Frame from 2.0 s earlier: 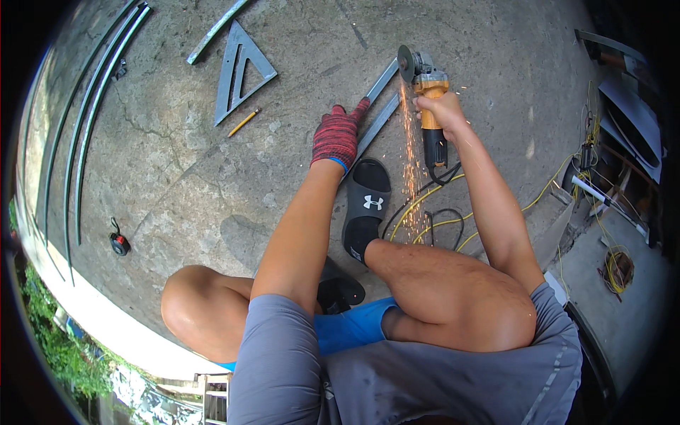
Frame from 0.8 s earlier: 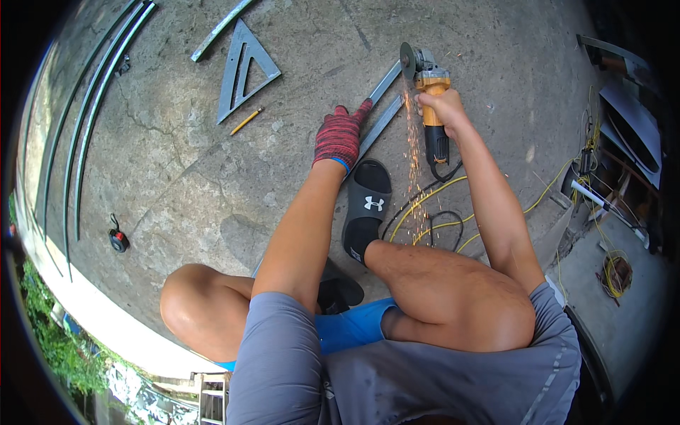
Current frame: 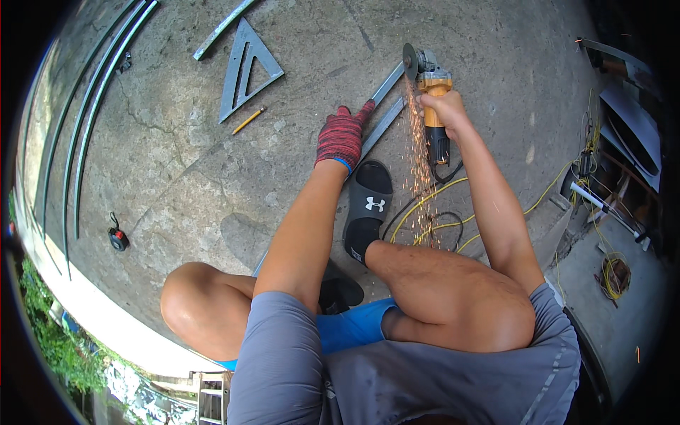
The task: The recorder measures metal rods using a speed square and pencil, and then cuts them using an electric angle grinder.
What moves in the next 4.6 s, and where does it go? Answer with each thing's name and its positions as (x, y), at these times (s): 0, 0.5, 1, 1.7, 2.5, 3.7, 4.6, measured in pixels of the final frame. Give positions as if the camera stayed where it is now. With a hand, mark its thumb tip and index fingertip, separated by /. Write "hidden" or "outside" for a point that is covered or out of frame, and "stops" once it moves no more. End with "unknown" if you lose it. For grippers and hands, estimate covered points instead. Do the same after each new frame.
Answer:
orange angle grinder: (435, 101) (438, 110) (455, 128) (463, 131) (460, 133) (447, 144) (441, 141)
silver square metal rod: (377, 96) (378, 94) (343, 114) (255, 149) (252, 142) stops
silver square metal rod: (365, 148) (365, 148) (365, 148) (365, 148) (341, 162) (266, 169) (261, 173)
left hand: (350, 130)/(368, 105) (349, 129)/(367, 103) (334, 131)/(337, 106) (296, 128)/(313, 102) (334, 179)/(328, 156) (304, 154)/(327, 124) (308, 156)/(330, 125)
right hand: (419, 100)/(421, 100) (421, 110)/(424, 108) (440, 126)/(442, 123) (449, 128)/(450, 125) (447, 130)/(447, 127) (432, 150)/(435, 146) (426, 147)/(430, 142)

